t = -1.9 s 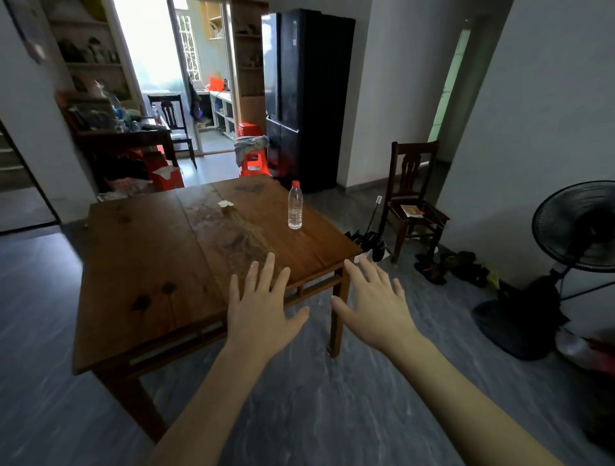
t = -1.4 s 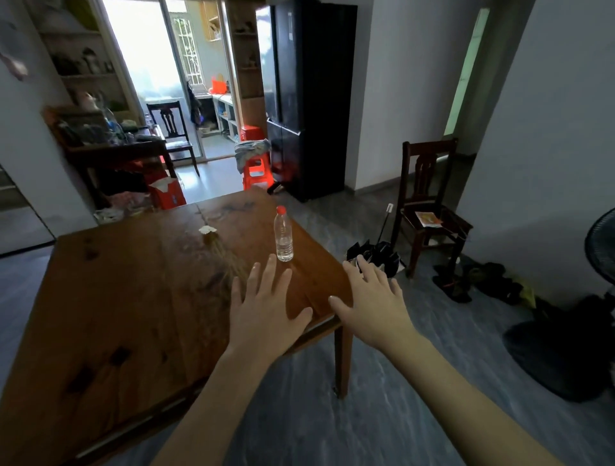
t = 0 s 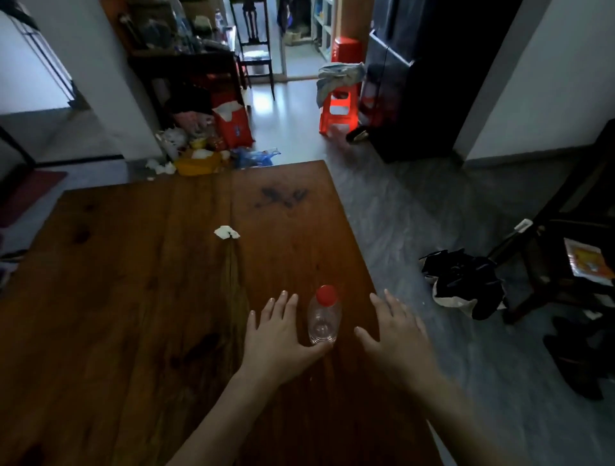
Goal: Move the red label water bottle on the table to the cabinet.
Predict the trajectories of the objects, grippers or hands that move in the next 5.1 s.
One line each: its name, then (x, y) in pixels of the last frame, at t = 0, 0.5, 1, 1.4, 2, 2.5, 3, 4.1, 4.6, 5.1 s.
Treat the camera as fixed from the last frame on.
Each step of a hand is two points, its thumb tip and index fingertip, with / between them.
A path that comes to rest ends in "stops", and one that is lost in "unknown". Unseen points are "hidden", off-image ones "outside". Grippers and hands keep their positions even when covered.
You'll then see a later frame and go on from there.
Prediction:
clear plastic water bottle with red cap: (324, 316) (324, 316) (321, 308) (327, 294) (251, 305) outside hidden hidden hidden hidden
left hand: (334, 335)/(294, 285) (341, 335)/(308, 285) (341, 319)/(323, 283) (348, 303)/(327, 262) (275, 312)/(242, 273) outside unknown
right hand: (355, 322)/(374, 286) (346, 322)/(358, 288) (349, 325)/(358, 302) (358, 300)/(332, 318) (300, 295)/(268, 327) outside unknown

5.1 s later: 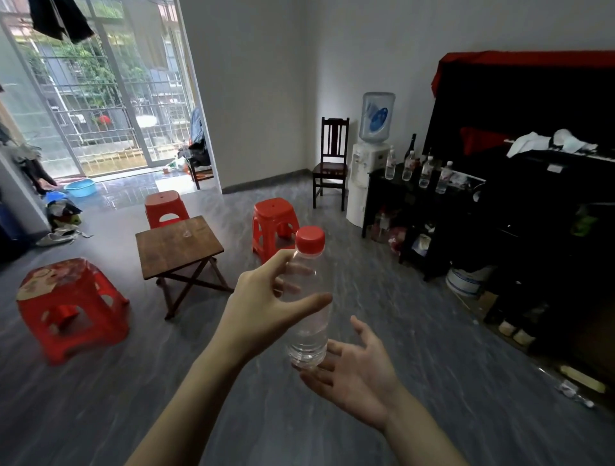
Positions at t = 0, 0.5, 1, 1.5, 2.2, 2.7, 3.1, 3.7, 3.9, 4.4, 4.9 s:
clear plastic water bottle with red cap: (308, 300) (291, 204) (299, 163) (324, 138) (323, 125) (326, 117) (344, 114) (376, 109) (384, 109) (403, 111) (412, 126)
left hand: (333, 297)/(314, 259) (304, 200)/(296, 187) (309, 164)/(302, 155) (331, 135)/(328, 130) (329, 123)/(328, 120) (330, 116)/(330, 113) (347, 114)/(348, 111) (378, 108)/(380, 107) (387, 109)/(388, 107) (404, 111)/(407, 109) (413, 127)/(416, 125)
right hand: (345, 318)/(302, 346) (317, 228)/(292, 250) (320, 189)/(301, 207) (336, 163)/(321, 174) (334, 146)/(322, 155) (337, 136)/(325, 144) (353, 132)/(342, 139) (384, 127)/(373, 133) (391, 127)/(381, 132) (411, 129)/(403, 134) (419, 143)/(411, 147)

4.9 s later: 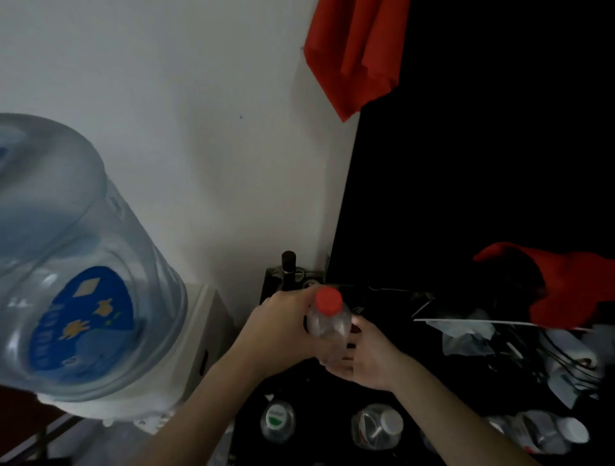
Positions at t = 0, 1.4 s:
clear plastic water bottle with red cap: (329, 327) (331, 357)
left hand: (346, 341)/(336, 306) (332, 375)/(335, 341)
right hand: (348, 318)/(327, 341) (341, 349)/(334, 361)

